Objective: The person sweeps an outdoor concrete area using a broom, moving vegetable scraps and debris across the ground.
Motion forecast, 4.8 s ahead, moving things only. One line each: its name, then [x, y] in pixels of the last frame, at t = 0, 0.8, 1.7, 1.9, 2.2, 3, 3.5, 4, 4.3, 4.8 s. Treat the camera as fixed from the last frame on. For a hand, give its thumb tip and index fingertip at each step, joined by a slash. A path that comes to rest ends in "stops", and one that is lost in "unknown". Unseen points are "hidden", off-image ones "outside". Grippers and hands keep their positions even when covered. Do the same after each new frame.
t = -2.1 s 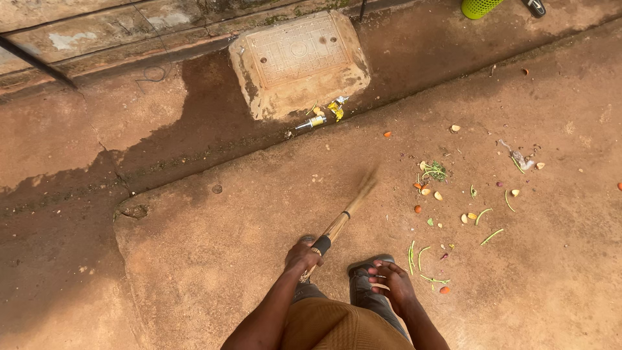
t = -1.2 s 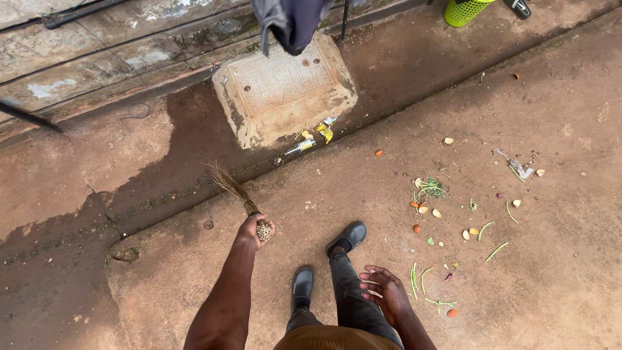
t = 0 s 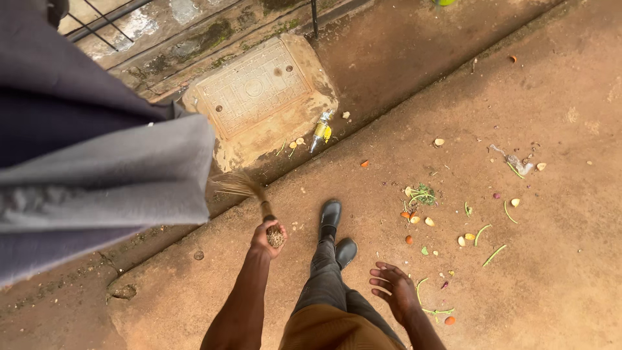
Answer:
straw hand broom: [264, 203] [236, 215] [299, 199] [348, 182] [305, 179] [341, 163] [339, 165] [334, 170] [330, 175] [373, 148]
green bean pod: [281, 149] [281, 149] [281, 149] [365, 132] outside stops
left hand: [275, 221]/[278, 222] [235, 290]/[223, 264] [298, 230]/[297, 230] [333, 231]/[320, 210] [311, 238]/[290, 224] [325, 213]/[322, 214] [344, 192]/[340, 194] [343, 239]/[322, 217] [348, 188]/[348, 190] [355, 214]/[340, 198]
right hand: [384, 271]/[377, 265] [343, 239]/[339, 233] [411, 241]/[404, 237] [434, 239]/[425, 234] [424, 233]/[415, 229] [450, 227]/[440, 222] [444, 220]/[435, 215] [447, 220]/[439, 215] [449, 220]/[441, 217] [453, 228]/[444, 223]

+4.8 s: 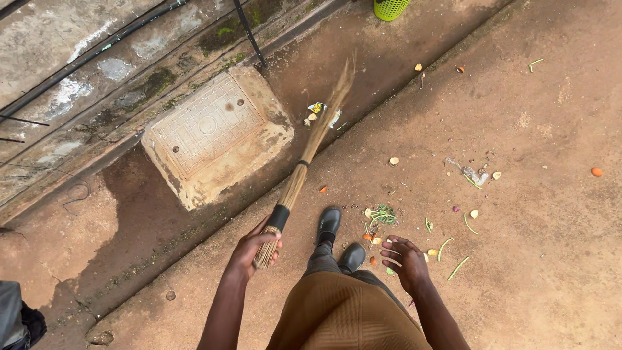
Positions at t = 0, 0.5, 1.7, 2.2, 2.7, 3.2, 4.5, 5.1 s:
straw hand broom: [303, 163] [269, 178] [334, 187] [249, 208] [335, 208] [193, 185] [55, 206] [85, 219]
small bottle with yellow label: [335, 118] [335, 118] [418, 97] [403, 28] stops
crumpled yellow and silver wrapper: [318, 108] [318, 108] [362, 113] [350, 45] stops
left hand: [279, 238]/[273, 218] [290, 196]/[292, 198] [316, 232]/[316, 223] [274, 235]/[275, 235] [297, 275]/[297, 252] [183, 262]/[177, 240] [59, 275]/[62, 270] [64, 266]/[60, 262]
right hand: [396, 244]/[390, 238] [397, 246]/[392, 242] [407, 260]/[402, 253] [417, 257]/[410, 250] [382, 255]/[376, 250] [295, 197]/[292, 193] [188, 271]/[186, 261] [127, 316]/[134, 306]

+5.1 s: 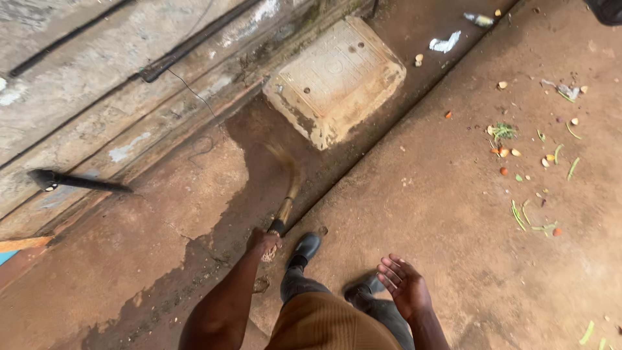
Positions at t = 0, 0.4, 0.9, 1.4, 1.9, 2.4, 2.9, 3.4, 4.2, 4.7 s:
straw hand broom: [289, 199] [285, 178] [349, 177] [385, 136] [352, 180] [298, 215] [355, 172] [274, 194] [329, 212] [329, 181]
left hand: [278, 242]/[270, 241] [253, 254]/[250, 236] [350, 185]/[352, 189] [334, 176]/[336, 175] [321, 159]/[320, 160] [324, 150]/[330, 170] [331, 146]/[331, 149] [285, 132]/[296, 149] [290, 157]/[310, 161] [304, 152]/[311, 150]
right hand: [404, 262]/[392, 258] [364, 263]/[355, 260] [400, 269]/[390, 265] [411, 287]/[405, 279] [334, 281]/[338, 273] [218, 245]/[227, 246] [240, 201]/[249, 201] [229, 237]/[238, 236] [231, 252]/[240, 250] [237, 252]/[245, 249]

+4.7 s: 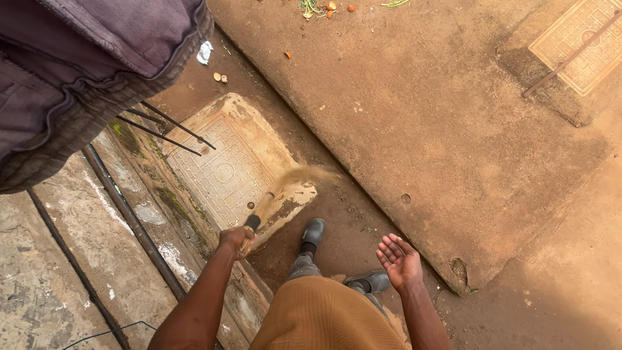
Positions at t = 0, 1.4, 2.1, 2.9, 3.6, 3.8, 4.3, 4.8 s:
straw hand broom: [270, 194] [302, 168] [302, 159] [336, 164] [440, 216] [403, 148] [374, 97] [439, 143]
left hand: [252, 238]/[246, 232] [286, 248]/[272, 228] [310, 211]/[303, 205] [317, 206]/[305, 196] [381, 219]/[390, 201] [373, 176]/[366, 163] [371, 161]/[353, 152] [409, 170]/[400, 160]
right hand: [399, 239]/[390, 235] [404, 259]/[396, 253] [414, 258]/[406, 253] [402, 240]/[395, 237] [422, 228]/[413, 225] [430, 231]/[421, 228] [455, 196]/[443, 195] [488, 170]/[472, 170]

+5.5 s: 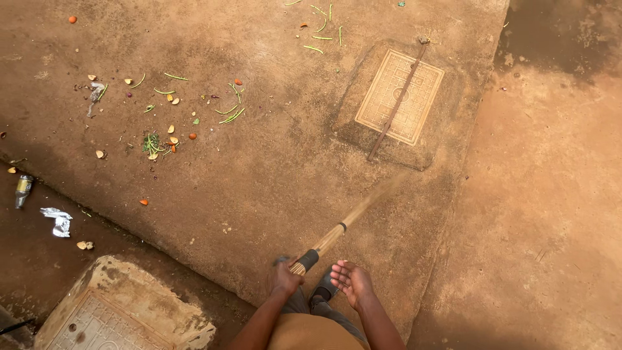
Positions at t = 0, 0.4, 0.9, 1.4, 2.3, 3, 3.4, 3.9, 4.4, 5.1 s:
straw hand broom: [343, 226] [287, 201] [277, 112] [281, 150] [319, 127] [283, 112] [255, 114] [286, 124] [274, 98] [266, 118]
left hand: [301, 278]/[292, 255] [277, 245]/[264, 247] [281, 176]/[278, 175] [244, 158]/[247, 163] [213, 116]/[216, 125] [198, 94]/[200, 104] [180, 110]/[180, 120] stops
right hand: [346, 262]/[339, 263] [374, 243]/[368, 244] [306, 172]/[301, 180] [257, 162]/[252, 165] [277, 147]/[284, 152] [256, 168]/[281, 154] [252, 164]/[269, 153] [253, 153]/[275, 156] [243, 153]/[269, 139] [231, 169]/[258, 161]

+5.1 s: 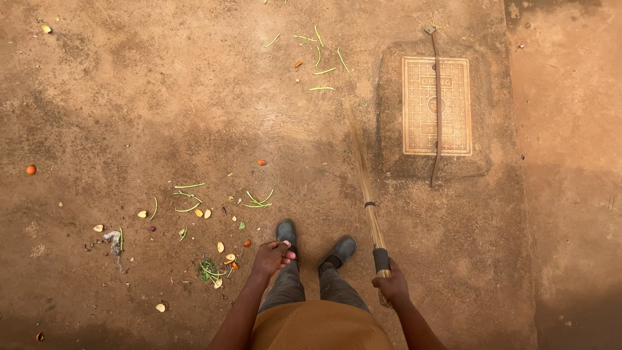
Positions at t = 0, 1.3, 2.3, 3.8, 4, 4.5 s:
straw hand broom: [369, 204] [307, 206] [354, 144] [351, 146] [394, 154] [359, 151]
red-orange tomato piece: [261, 162] [226, 158] [233, 127] stops
left hand: [287, 243]/[290, 250] [286, 218]/[290, 223] [292, 180]/[297, 184] [300, 168]/[303, 173] [301, 169]/[304, 175] [305, 170]/[308, 176]
right hand: [375, 286]/[386, 257] [367, 271]/[362, 239] [396, 220]/[399, 187] [387, 223]/[393, 193] [381, 212]/[396, 199] [395, 230]/[400, 202]

